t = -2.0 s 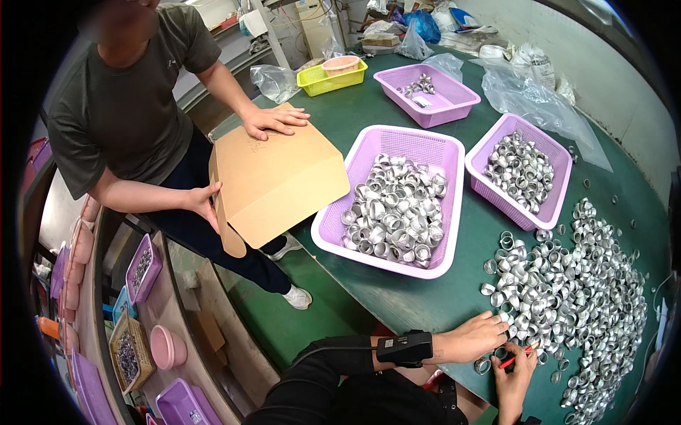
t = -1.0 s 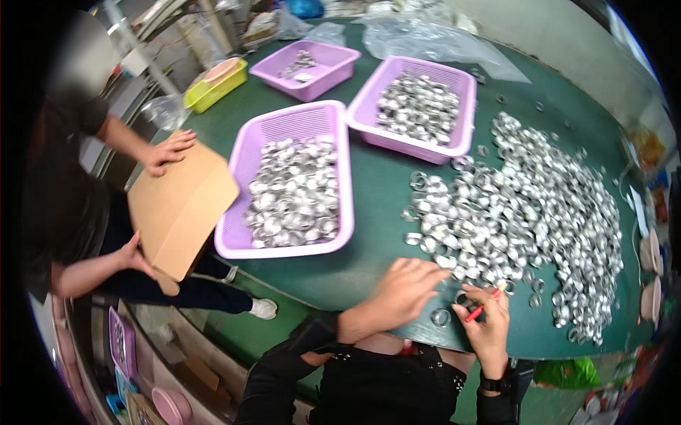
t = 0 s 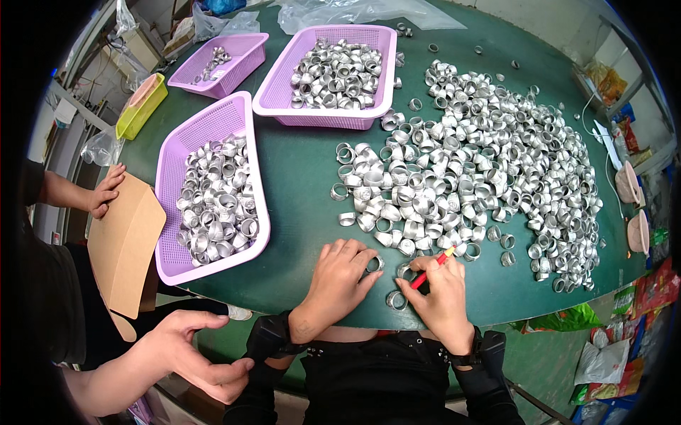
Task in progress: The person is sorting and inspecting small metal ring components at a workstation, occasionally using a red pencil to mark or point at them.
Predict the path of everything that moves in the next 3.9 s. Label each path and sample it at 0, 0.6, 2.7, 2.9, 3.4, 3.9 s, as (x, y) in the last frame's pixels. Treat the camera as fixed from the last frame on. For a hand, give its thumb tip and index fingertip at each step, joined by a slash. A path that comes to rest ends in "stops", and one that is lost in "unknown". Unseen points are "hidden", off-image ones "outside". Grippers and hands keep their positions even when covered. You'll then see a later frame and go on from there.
red pencil: (430, 269) (465, 282) (451, 276) stops
silver metal ring: (373, 263) (402, 272) hidden hidden hidden hidden
silver metal ring: (405, 272) (414, 283) hidden hidden hidden hidden
left hand: (374, 273)/(375, 252) (402, 286)/(404, 263) (405, 296)/(412, 282) stops
right hand: (404, 283)/(417, 267) (427, 293)/(446, 280) (425, 285)/(429, 273) stops

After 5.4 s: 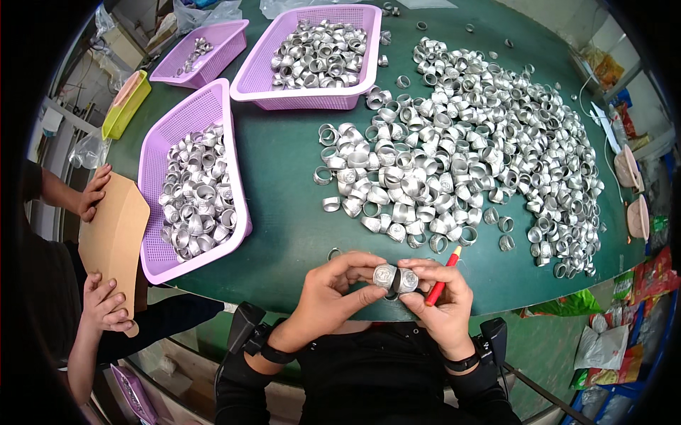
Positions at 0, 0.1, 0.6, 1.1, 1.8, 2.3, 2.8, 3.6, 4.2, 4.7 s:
red pencil: (444, 276) (443, 272) (451, 277) (454, 287) (440, 276) (433, 277) (439, 284) (472, 278) (470, 265) (453, 264)
silver metal ring: (384, 276) (386, 276) (380, 277) (365, 284) (325, 274) (343, 314) (333, 293) (351, 290) hidden hidden
silver metal ring: (406, 280) (413, 276) (405, 278) (407, 284) (358, 270) (373, 282) (369, 284) hidden hidden hidden
silver metal ring: (390, 294) (390, 294) (390, 294) (390, 294) (398, 280) (401, 281) (395, 288) (380, 286) hidden hidden
left hand: (380, 292)/(383, 263) (373, 282)/(386, 262) (380, 289)/(377, 259) (386, 293)/(379, 263) (357, 286)/(355, 255) (355, 281)/(383, 287) (370, 296)/(364, 270) (380, 266)/(383, 264) (341, 209)/(341, 199) (386, 200)/(383, 163)
right hand: (399, 300)/(415, 274) (409, 294)/(421, 268) (401, 293)/(417, 272) (396, 303)/(416, 283) (393, 299)/(414, 281) (401, 296)/(415, 275) (387, 302)/(407, 281) (427, 290)/(448, 276) (446, 264)/(450, 266) (423, 267)/(432, 256)

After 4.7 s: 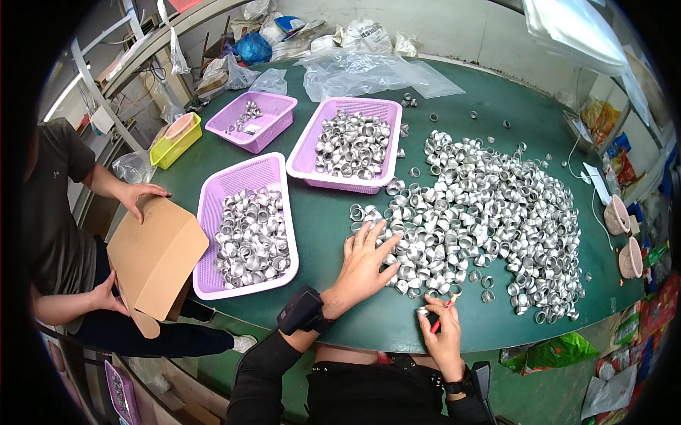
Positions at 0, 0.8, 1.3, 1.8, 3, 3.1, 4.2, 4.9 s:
red pencil: (444, 314) (448, 318) (448, 319) (474, 292) (416, 319) (420, 321) (430, 314) (464, 313)
silver metal ring: (422, 311) (422, 311) (422, 311) (422, 311) (382, 323) (386, 324) (396, 320) (422, 310)
silver metal ring: hidden hidden hidden (361, 289) (366, 322) (371, 324) (372, 317) (361, 317)
left hand: (395, 265)/(395, 238) (412, 249)/(411, 228) (419, 235)/(411, 228) (356, 299)/(357, 294) (370, 336)/(365, 308) (372, 337)/(369, 310) (364, 317)/(378, 309) (376, 316)/(373, 323)
right hand: (420, 317)/(427, 308) (427, 318)/(433, 315) (428, 318)/(433, 315) (446, 293)/(453, 286) (376, 339)/(393, 322) (381, 338)/(398, 320) (390, 333)/(404, 311) (430, 322)/(446, 314)

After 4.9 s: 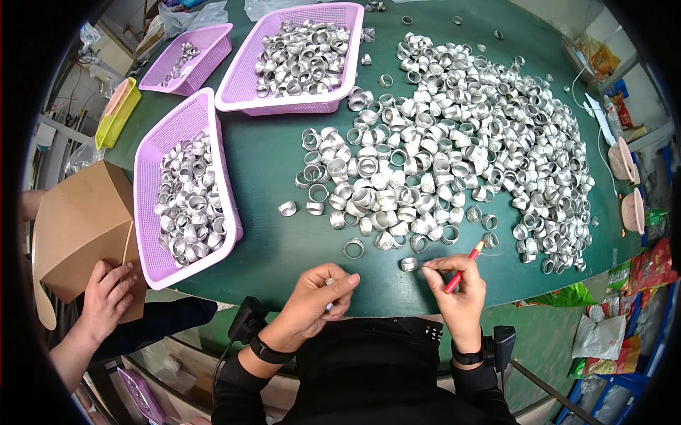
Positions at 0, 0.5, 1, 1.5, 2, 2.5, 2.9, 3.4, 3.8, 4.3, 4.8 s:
red pencil: (463, 268) (440, 295) (449, 282) (429, 280) (447, 288) (421, 246) (422, 250) (417, 262) (432, 260) (441, 270) (426, 277)
silver metal ring: (409, 263) (404, 284) (399, 288) (400, 294) (406, 295) hidden hidden hidden hidden hidden hidden
silver metal ring: (330, 283) (338, 265) (348, 293) (354, 299) (351, 298) hidden hidden hidden hidden hidden hidden
silver metal ring: (353, 249) (352, 255) (371, 287) (377, 292) (379, 291) hidden hidden hidden hidden hidden hidden
silver metal ring: (287, 208) (287, 208) (287, 208) (287, 208) (287, 208) (287, 208) (294, 212) (339, 262) (337, 263) (362, 284) (367, 285)
silver metal ring: (419, 243) (419, 243) (419, 243) (419, 243) (419, 243) (419, 243) (383, 248) (385, 270) (390, 258) (393, 276) (393, 290)
left hand: (349, 279)/(346, 288) (361, 270)/(347, 245) (374, 307)/(373, 268) (364, 299)/(397, 286) (382, 302)/(381, 278) (347, 286)/(342, 285) (297, 216)/(291, 205) (336, 279)/(331, 267) (347, 270)/(331, 253) (361, 296)/(362, 271) (344, 279)/(377, 277)
right hand: (420, 278)/(440, 268) (413, 302)/(412, 299) (389, 304)/(417, 286) (403, 309)/(413, 284) (392, 312)/(414, 289) (389, 259)/(398, 249) (392, 263)/(400, 257) (389, 281)/(399, 266) (397, 280)/(409, 264) (393, 290)/(416, 277) (398, 302)/(414, 279)

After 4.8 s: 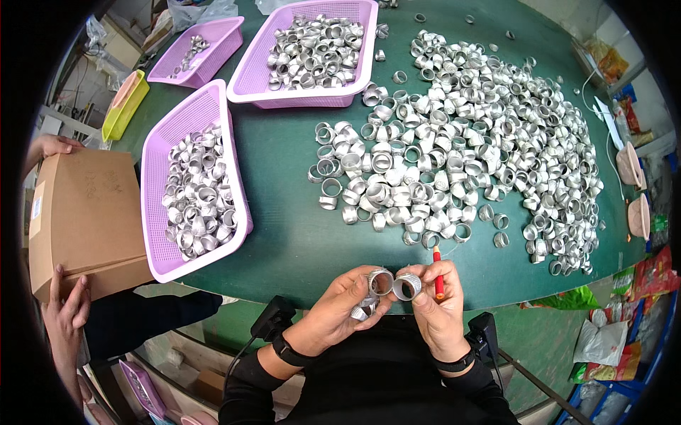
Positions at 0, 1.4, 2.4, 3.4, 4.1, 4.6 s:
red pencil: (438, 274) (463, 278) (436, 215) (427, 257) (436, 281) (431, 285)
silver metal ring: hidden hidden hidden (342, 261) (374, 290) (376, 293)
silver metal ring: hidden hidden hidden (393, 272) (395, 290) (403, 293)
left hand: (356, 275)/(389, 274) (249, 22)/(242, 31) (355, 226)/(352, 197) (341, 289)/(350, 272) (370, 305)/(367, 279) (367, 313)/(376, 275)
right hand: (410, 300)/(426, 276) (419, 292)/(436, 282) (410, 236)/(415, 224) (394, 281)/(405, 265) (396, 305)/(412, 287) (405, 306)/(416, 281)

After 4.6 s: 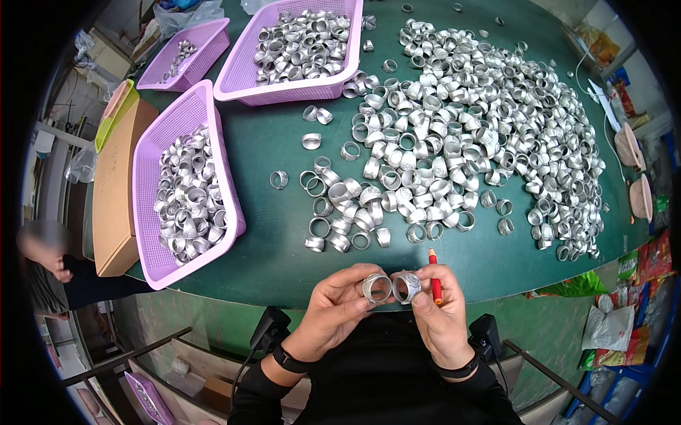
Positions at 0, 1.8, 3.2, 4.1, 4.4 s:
red pencil: (435, 277) (430, 262) (432, 283) (441, 262) (391, 248)
silver metal ring: (377, 288) hidden (324, 314) hidden hidden
silver metal ring: (405, 287) hidden (332, 299) hidden hidden
silver metal ring: (361, 240) (340, 266) (361, 296) hidden hidden
silver metal ring: (383, 237) (394, 270) (383, 298) hidden hidden
left hand: (368, 311)/(375, 269) (348, 274)/(329, 260) (360, 309)/(355, 282) (340, 302)/(358, 304) (307, 256)/(308, 233)
right hand: (409, 301)/(418, 274) (391, 285)/(403, 263) (378, 314)/(396, 290) (374, 297)/(394, 273) (385, 267)/(372, 256)

